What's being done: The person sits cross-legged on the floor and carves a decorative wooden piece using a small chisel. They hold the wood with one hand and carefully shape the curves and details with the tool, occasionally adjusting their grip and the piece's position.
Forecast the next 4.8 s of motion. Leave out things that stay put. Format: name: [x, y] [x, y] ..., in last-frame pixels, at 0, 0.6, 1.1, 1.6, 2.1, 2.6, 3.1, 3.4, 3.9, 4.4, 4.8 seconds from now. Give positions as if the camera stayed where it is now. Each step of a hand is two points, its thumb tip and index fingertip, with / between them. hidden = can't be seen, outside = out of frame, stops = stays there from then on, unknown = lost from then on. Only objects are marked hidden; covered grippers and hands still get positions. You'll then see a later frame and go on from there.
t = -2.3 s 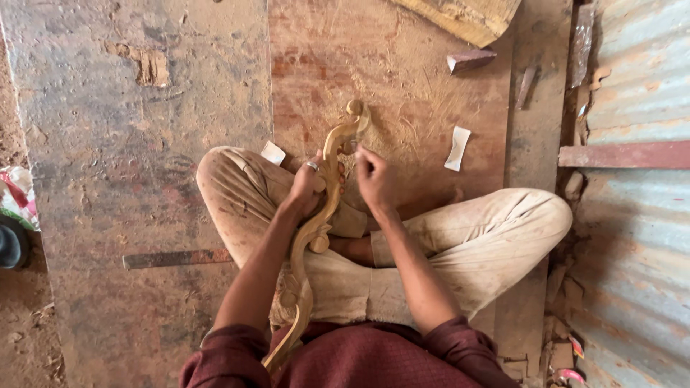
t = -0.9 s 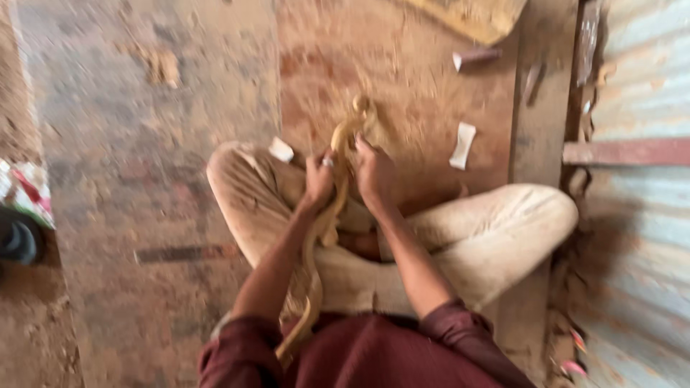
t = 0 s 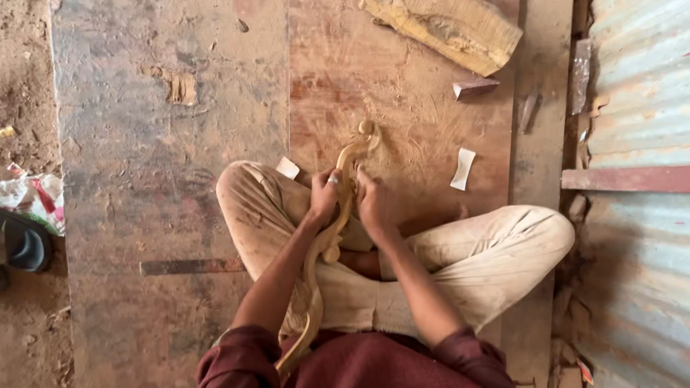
small folded dark sandpaper: [357, 169] [364, 175] [366, 164] [393, 166] [391, 166] [385, 171] [380, 171] [383, 173] [385, 171] [392, 158] [386, 175]
left hand: [340, 166]/[346, 166] [341, 167]/[351, 169] [341, 165]/[350, 168] [330, 179]/[347, 182] [360, 202]/[344, 165] [357, 195]/[343, 168] [348, 189]/[343, 171] [350, 190]/[342, 169] [348, 190]/[340, 167] [355, 189]/[344, 177] [351, 192]/[344, 170]
right hand: [364, 174]/[363, 165] [365, 174]/[364, 169] [370, 175]/[368, 165] [397, 165]/[393, 160] [386, 160]/[386, 156] [381, 162]/[384, 160] [378, 161]/[381, 159] [384, 160]/[387, 159] [383, 159]/[387, 156] [387, 157]/[393, 158] [385, 177]/[376, 165]

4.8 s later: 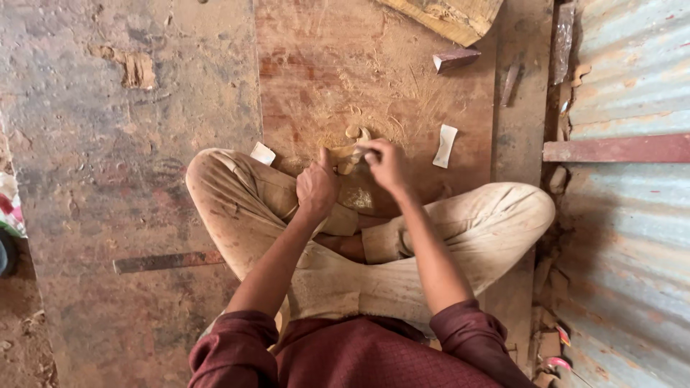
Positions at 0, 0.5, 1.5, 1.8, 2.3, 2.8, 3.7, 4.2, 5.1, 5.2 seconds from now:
curved carved wooden piece: [319, 225] [321, 226] [340, 163] [343, 163] [340, 162] [343, 162] stops
right hand: [366, 156]/[355, 144] [359, 150]/[358, 143] [356, 152]/[360, 146] [363, 151]/[367, 145] [360, 153]/[364, 147] [356, 149]/[360, 143] [359, 144]/[363, 139] [359, 146]/[362, 142] [358, 142]/[362, 140] [355, 147]/[359, 144]

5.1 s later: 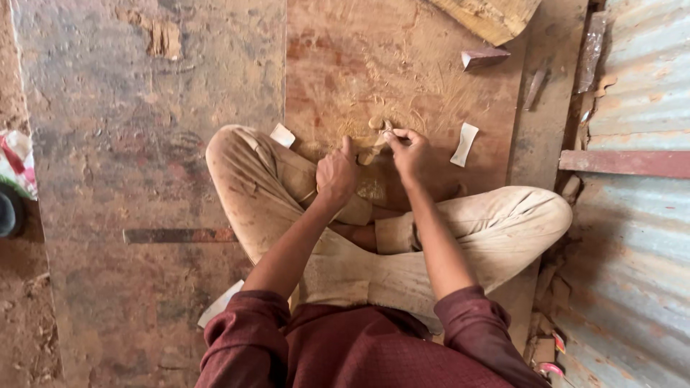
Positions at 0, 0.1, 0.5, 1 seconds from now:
curved carved wooden piece: [364, 150] [362, 149] [322, 221] [324, 210]
small folded dark sandpaper: [386, 134] [377, 143] [379, 154] [371, 166]
left hand: [352, 160]/[345, 145] [356, 161]/[346, 146] [318, 186]/[299, 156] [307, 242]/[296, 226]
right hand: [379, 133]/[383, 131] [376, 137]/[379, 135] [381, 154]/[380, 152] [370, 173]/[374, 158]

